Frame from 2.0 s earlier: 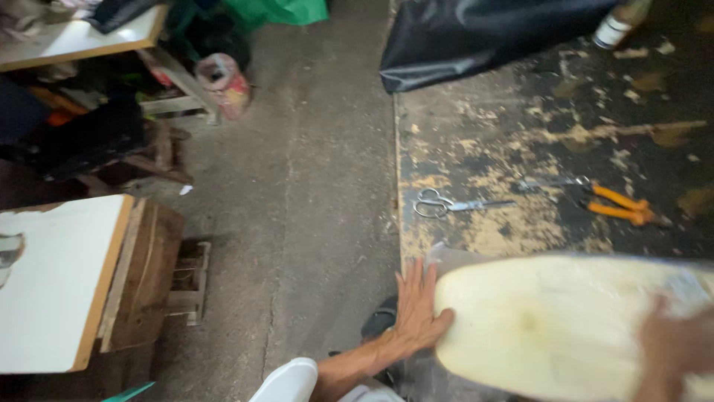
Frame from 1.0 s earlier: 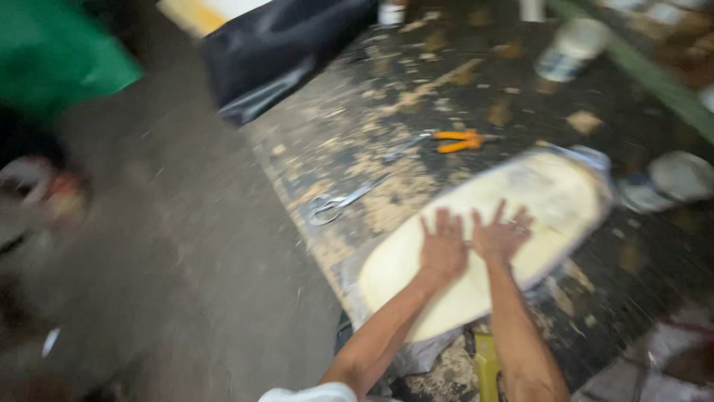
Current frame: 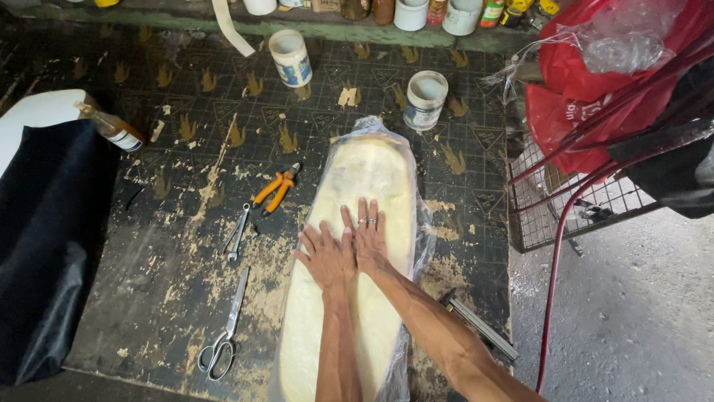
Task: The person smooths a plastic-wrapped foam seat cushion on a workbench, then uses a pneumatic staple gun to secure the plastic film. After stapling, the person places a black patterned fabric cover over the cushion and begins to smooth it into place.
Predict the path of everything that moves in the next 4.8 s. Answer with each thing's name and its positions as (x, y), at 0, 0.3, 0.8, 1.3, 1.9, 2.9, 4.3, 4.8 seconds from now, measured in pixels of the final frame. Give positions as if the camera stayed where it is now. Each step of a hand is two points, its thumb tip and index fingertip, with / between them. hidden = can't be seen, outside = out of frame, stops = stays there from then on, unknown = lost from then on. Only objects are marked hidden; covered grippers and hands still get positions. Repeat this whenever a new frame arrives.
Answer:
left hand: (347, 232)/(319, 223) (347, 232)/(319, 224) (351, 236)/(324, 226) (351, 238)/(324, 227) (351, 237)/(325, 229) (364, 358)/(315, 314) (346, 399)/(332, 338) (425, 309)/(423, 261)
right hand: (334, 236)/(343, 200) (336, 236)/(343, 201) (347, 236)/(348, 201) (346, 240)/(354, 202) (352, 247)/(353, 205) (329, 248)/(346, 213) (355, 365)/(396, 338) (346, 368)/(391, 341)

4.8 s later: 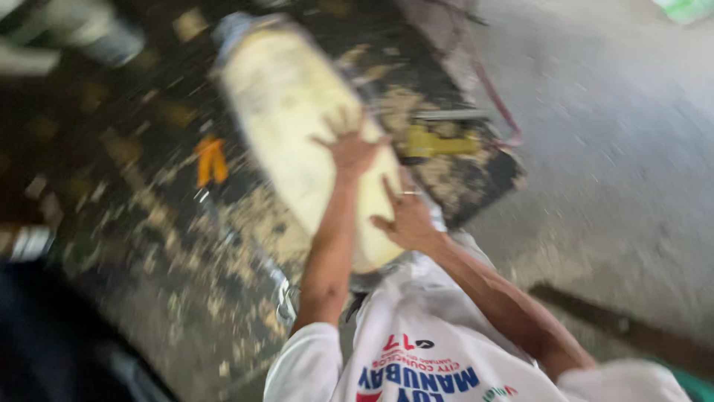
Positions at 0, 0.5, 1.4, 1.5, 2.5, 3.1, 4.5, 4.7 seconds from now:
left hand: (390, 135)/(361, 104) (360, 100)/(332, 75) (351, 123)/(330, 95) (342, 124)/(321, 100) (305, 37)/(274, 17) (299, 35)/(279, 31) (329, 179)/(294, 164) (327, 174)/(296, 163)
right hand: (371, 221)/(385, 177) (371, 226)/(387, 181) (372, 217)/(384, 171) (365, 204)/(370, 158) (322, 160)/(328, 117) (321, 162)/(328, 121) (328, 153)/(335, 114) (322, 151)/(328, 108)

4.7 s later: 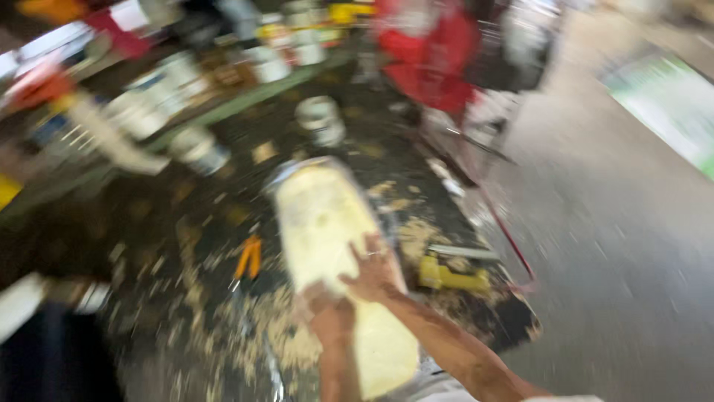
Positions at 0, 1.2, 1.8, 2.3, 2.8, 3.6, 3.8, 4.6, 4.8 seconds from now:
metal scissors: (274, 374) (274, 374) (274, 374) (274, 374) (274, 374) (276, 373) (279, 371) (272, 327) (276, 340)
left hand: (344, 296)/(319, 281) (383, 360)/(369, 339) (378, 369)/(364, 342) (372, 366)/(362, 343) (377, 373)/(366, 344) (296, 384)/(272, 387) (278, 384)/(262, 391) (276, 316)/(255, 316) (289, 253)/(281, 250)

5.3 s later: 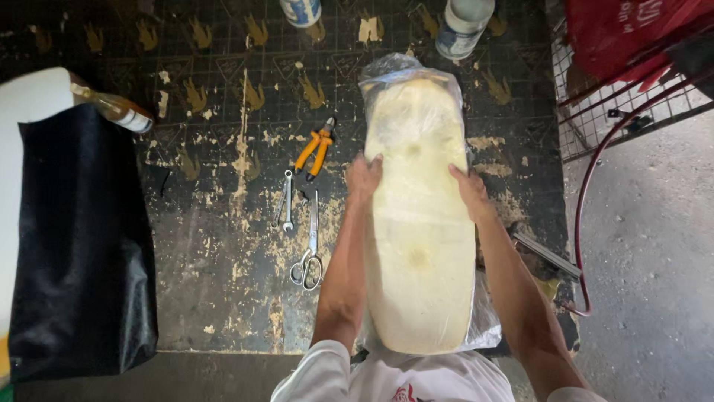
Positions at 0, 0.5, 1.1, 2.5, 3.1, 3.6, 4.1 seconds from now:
left hand: (382, 151)/(370, 151) (376, 148)/(364, 145) (365, 103)/(357, 108) (443, 149)/(425, 107) (477, 142)/(470, 110) (440, 134)/(409, 99) (439, 136)/(406, 103)
right hand: (446, 162)/(461, 166) (454, 158)/(449, 167) (401, 198)/(421, 160) (390, 226)/(419, 178) stops

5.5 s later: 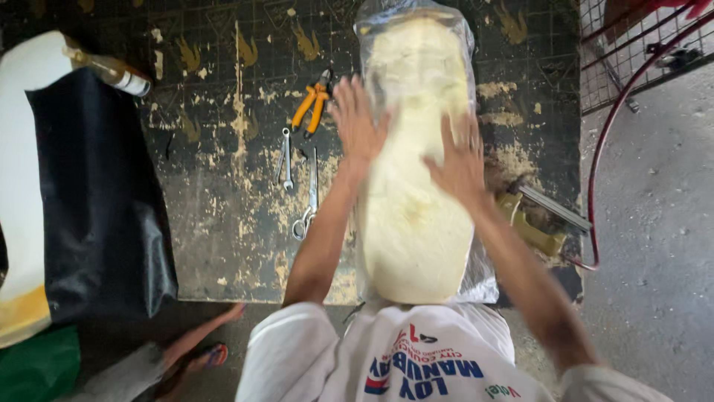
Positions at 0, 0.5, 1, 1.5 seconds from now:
black patterned fabric seat cover: hidden (183, 254) (183, 254) (310, 191)
left hand: (398, 109)/(357, 74) (368, 209)/(327, 198) (314, 298)/(305, 276) (271, 248)/(264, 255)
right hand: (422, 158)/(446, 112) (416, 201)/(444, 166) (413, 215)/(420, 193) (511, 236)/(526, 209)

